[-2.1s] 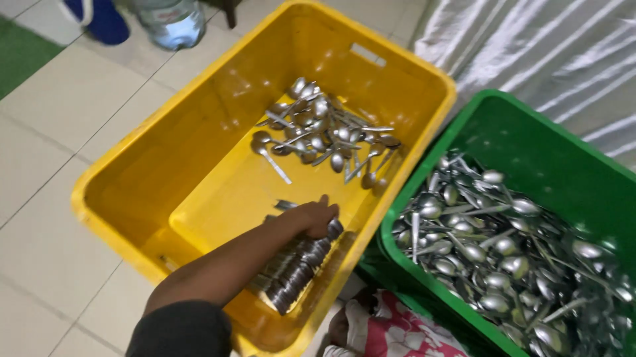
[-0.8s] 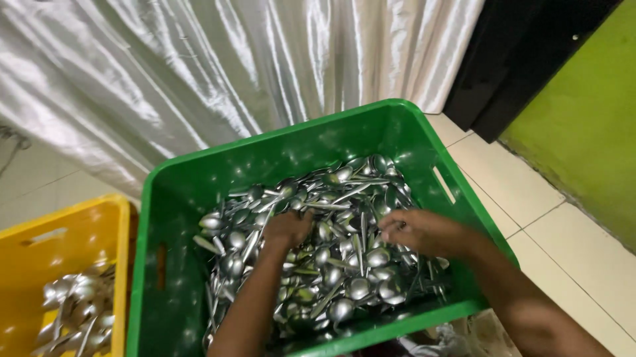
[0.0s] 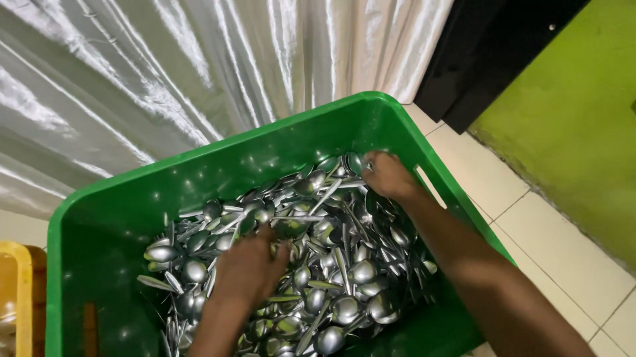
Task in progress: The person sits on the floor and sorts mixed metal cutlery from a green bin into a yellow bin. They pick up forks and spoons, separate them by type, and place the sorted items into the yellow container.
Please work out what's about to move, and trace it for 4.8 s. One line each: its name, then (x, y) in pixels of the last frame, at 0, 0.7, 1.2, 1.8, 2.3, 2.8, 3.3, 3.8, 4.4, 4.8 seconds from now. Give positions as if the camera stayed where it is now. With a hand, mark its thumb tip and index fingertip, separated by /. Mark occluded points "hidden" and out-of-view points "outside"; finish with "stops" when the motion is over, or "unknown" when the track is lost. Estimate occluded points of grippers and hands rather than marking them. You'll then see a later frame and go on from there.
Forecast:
stacked bunch of metal spoons: hidden (350, 161) (354, 137) (255, 215) (277, 217) (278, 213) (267, 202) (294, 186) (277, 207) (308, 191)
small handful of metal spoons: hidden hidden hidden (230, 243) (268, 238) (269, 233) (254, 231) (250, 223) (249, 226) (225, 212)
single metal spoon: hidden hidden hidden hidden hidden hidden (260, 319) (263, 319) (266, 320) (249, 293)
left hand: (285, 248)/(270, 251) (272, 287)/(265, 282) (266, 276)/(255, 273) (250, 253)/(250, 236) (269, 249)/(260, 239) (281, 257)/(274, 238) (253, 233)/(279, 240) (250, 222)/(275, 233) (249, 231)/(269, 249) (224, 220)/(253, 235)
right hand: (366, 173)/(366, 160) (350, 169)/(359, 169) (342, 148)/(350, 145) (252, 215)/(249, 207) (271, 214)/(265, 206) (280, 211)/(269, 201) (258, 211)/(261, 212) (294, 176)/(277, 165) (256, 210)/(254, 197) (317, 159)/(302, 146)

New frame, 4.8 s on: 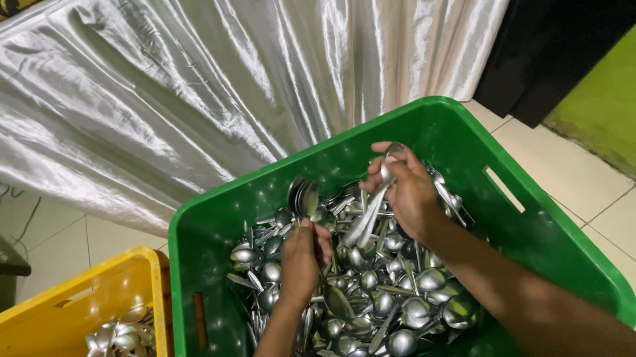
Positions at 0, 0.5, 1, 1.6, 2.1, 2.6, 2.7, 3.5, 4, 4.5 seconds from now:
stacked bunch of metal spoons: (380, 193) (364, 204) (362, 205) (392, 186) (371, 213) (391, 190) (394, 190) (377, 233) (401, 196) (387, 205)
small handful of metal spoons: (304, 216) (321, 219) (334, 224) (327, 221) (337, 231) (324, 219) (325, 220) (330, 214) hidden hidden
single metal spoon: (330, 290) (344, 309) (346, 321) (333, 317) (339, 328) (345, 315) (345, 316) (270, 221) (267, 206) (71, 313)
left hand: (304, 223)/(330, 236) (328, 230)/(351, 237) (336, 232)/(364, 247) (321, 229)/(358, 247) (331, 244)/(370, 250) (320, 235)/(360, 232) (319, 235)/(361, 234) (296, 221)/(305, 221) (272, 224)/(288, 232) (94, 319)/(100, 319)
right hand: (387, 163)/(372, 152) (354, 184)/(346, 176) (342, 206)/(336, 199) (402, 154)/(396, 146) (344, 214)/(340, 204) (386, 160)/(386, 165) (400, 149)/(402, 152) (355, 191)/(351, 191) (404, 152)/(401, 140) (354, 188)/(352, 177)

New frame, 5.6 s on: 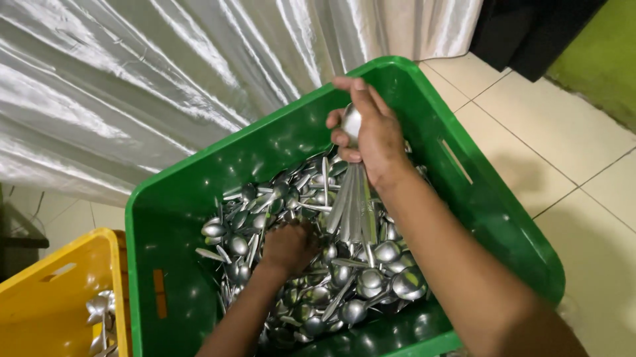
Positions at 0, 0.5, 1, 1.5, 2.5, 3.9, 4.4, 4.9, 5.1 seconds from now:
stacked bunch of metal spoons: (353, 174) (421, 111) (411, 129) (390, 168) (292, 212) (328, 178) (360, 170) (343, 194) (339, 195)
left hand: (315, 242)/(305, 242) (303, 198)/(297, 177) (286, 183)/(287, 169) (201, 180)/(205, 180) (274, 205)/(269, 209) (285, 213)/(288, 214) (328, 229)/(315, 235) (325, 231)/(322, 238) (311, 219)/(319, 231)
right hand: (362, 80)/(338, 87) (399, 107)/(387, 87) (399, 117)/(382, 105) (364, 159)/(346, 144) (259, 197)/(264, 190) (323, 123)/(319, 116) (350, 106)/(349, 98) (315, 146)/(317, 138) (305, 163)/(308, 151)

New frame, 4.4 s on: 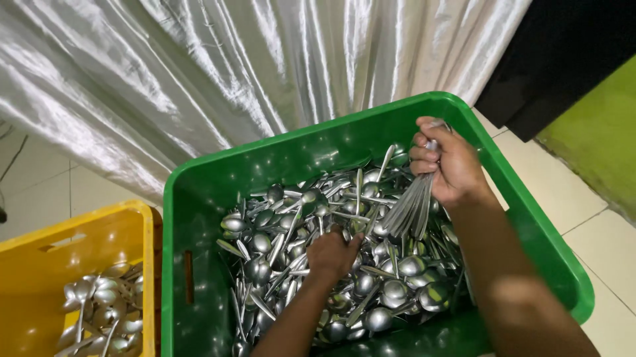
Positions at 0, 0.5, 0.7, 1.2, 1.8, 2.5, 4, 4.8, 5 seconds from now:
stacked bunch of metal spoons: (419, 186) (396, 206) (389, 206) (393, 197) (389, 189) (425, 176) (375, 190) (363, 203) (358, 213)
left hand: (360, 238)/(340, 242) (355, 239)/(348, 246) (344, 225)/(343, 239) (325, 227)/(320, 233) (331, 154)/(333, 154) (367, 216)/(370, 199) (332, 208)/(334, 221) (358, 230)/(355, 230) (360, 245)/(352, 237)
right hand: (426, 126)/(424, 119) (379, 155)/(380, 149) (362, 170)/(364, 159) (364, 173)/(367, 160) (377, 153)/(375, 141) (447, 123)/(458, 117) (379, 141)/(383, 145) (350, 171)/(349, 168) (340, 186)/(342, 183)

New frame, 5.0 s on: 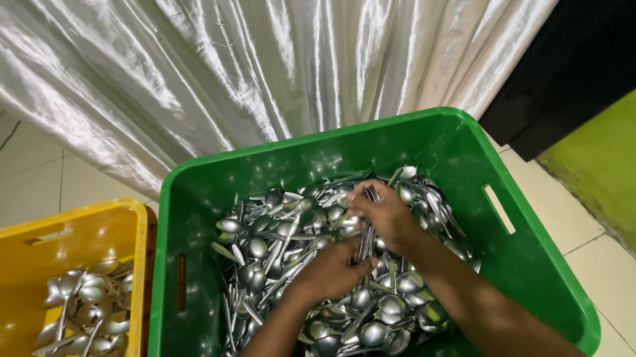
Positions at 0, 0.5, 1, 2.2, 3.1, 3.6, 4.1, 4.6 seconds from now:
stacked bunch of metal spoons: (369, 228) (366, 230) (367, 234) (365, 225) (382, 202) (387, 205) (393, 205) (396, 200)
fanned handful of metal spoons: hidden hidden hidden hidden (328, 206) (331, 204) (331, 205) (321, 195)
left hand: (371, 263)/(361, 253) (359, 264)/(358, 255) (359, 253)/(359, 253) (357, 219)/(379, 246) (342, 211)/(348, 224) (342, 211)/(349, 216) (353, 214)/(348, 228) (324, 208)/(340, 219)
right hand: (351, 199)/(353, 197) (344, 197)/(350, 196) (344, 191)/(349, 189) (354, 191)/(350, 176) (359, 184)/(362, 162) (373, 179)/(370, 161) (389, 162)/(384, 156) (404, 153)/(397, 148)

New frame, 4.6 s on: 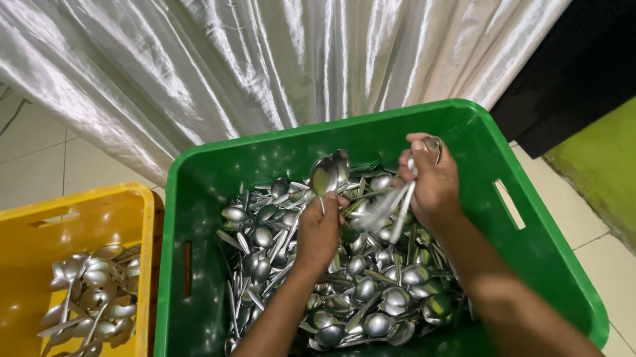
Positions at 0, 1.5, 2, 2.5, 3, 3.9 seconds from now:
stacked bunch of metal spoons: (405, 190) (381, 204) (378, 208) (394, 189) (391, 204) (379, 207)
fanned handful of metal spoons: (328, 183) (343, 191) (351, 197) (335, 189) (350, 194) (352, 197)
left hand: (331, 196)/(347, 208) (342, 197)/(358, 210) (350, 205)/(367, 215) (340, 200)/(353, 208) (352, 204)/(373, 216) (344, 205)/(361, 227)
right hand: (415, 142)/(408, 137) (370, 168)/(364, 158) (349, 184)/(355, 163) (398, 151)/(393, 138) (379, 164)/(374, 160) (352, 186)/(357, 167)

